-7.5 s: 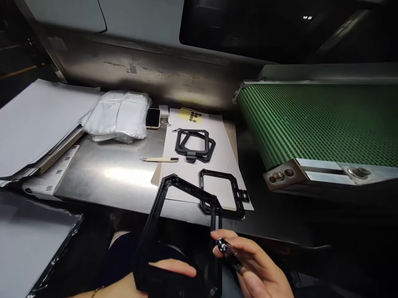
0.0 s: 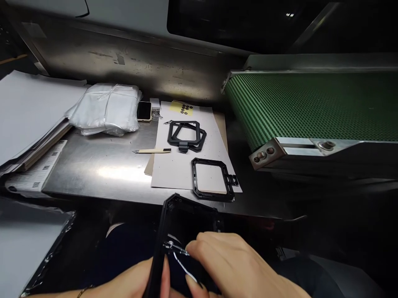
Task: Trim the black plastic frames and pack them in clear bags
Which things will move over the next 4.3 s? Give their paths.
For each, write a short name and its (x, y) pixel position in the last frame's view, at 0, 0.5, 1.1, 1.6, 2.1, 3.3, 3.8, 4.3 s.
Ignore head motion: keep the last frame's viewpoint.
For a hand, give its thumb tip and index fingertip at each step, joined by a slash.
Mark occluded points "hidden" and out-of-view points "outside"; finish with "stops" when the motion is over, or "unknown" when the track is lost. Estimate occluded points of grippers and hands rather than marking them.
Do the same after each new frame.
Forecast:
black plastic frame: hidden (185, 247) (185, 237) (185, 237) (169, 218) (170, 224) (171, 230) (171, 235)
metal nail clipper: (178, 253) (185, 259) (179, 247) (189, 263) (202, 190) (174, 233) (175, 237) (175, 242)
right hand: (191, 263)/(193, 271) (201, 278)/(196, 258) (190, 257)/(189, 255) (205, 261)/(200, 252) (212, 195)/(202, 190) (183, 235)/(187, 250) unknown

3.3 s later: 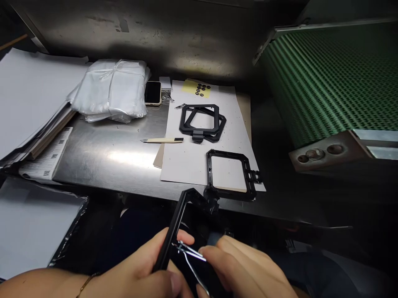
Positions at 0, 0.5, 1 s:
black plastic frame: (185, 244) (186, 247) (185, 253)
metal nail clipper: (190, 254) (190, 260) (191, 265)
left hand: (189, 279)/(195, 253) (190, 276)/(189, 248) (189, 285)/(188, 252)

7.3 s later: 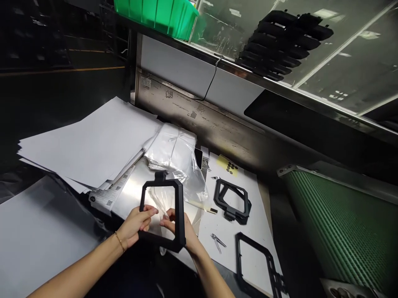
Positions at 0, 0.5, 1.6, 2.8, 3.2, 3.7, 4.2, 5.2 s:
black plastic frame: (162, 213) (161, 224) (137, 290) outside outside (96, 287) (74, 275) hidden
clear plastic bag: (174, 203) (169, 219) (160, 222) (100, 277) (85, 290) (88, 283) (70, 274) hidden
left hand: (156, 208)/(156, 214) (153, 217)/(152, 225) (139, 231)/(134, 244) (67, 289)/outside (58, 293)/outside (60, 268)/(78, 289) outside unknown
right hand: (160, 215)/(164, 223) (149, 234)/(156, 229) (174, 230)/(177, 235) outside (98, 280)/(97, 289) outside (77, 257)/(69, 276) unknown

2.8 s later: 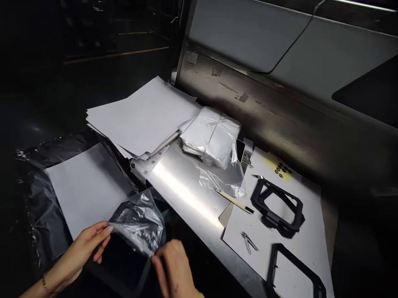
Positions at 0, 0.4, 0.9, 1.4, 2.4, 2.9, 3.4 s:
black plastic frame: (129, 248) (126, 244) (135, 231) (119, 217) hidden hidden hidden
clear plastic bag: (138, 225) (128, 230) (130, 225) (117, 215) hidden hidden hidden
black plastic frame: (277, 205) (277, 205) (277, 205) (277, 205) (277, 205) (278, 202) (266, 216)
left hand: (117, 224)/(111, 240) (110, 225)/(107, 247) (112, 209)/(123, 227) (104, 228)/(105, 227) unknown
right hand: (156, 259)/(155, 265) (138, 226)/(137, 232) (117, 257)/(118, 261) (121, 206)/(116, 216) unknown

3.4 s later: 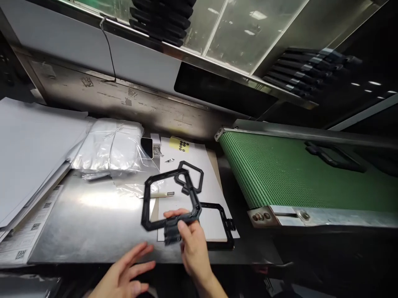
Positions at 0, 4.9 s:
black plastic frame: (170, 199) outside
left hand: (136, 277)/(149, 243) outside
right hand: (178, 218)/(171, 213) (134, 283)/(129, 279)

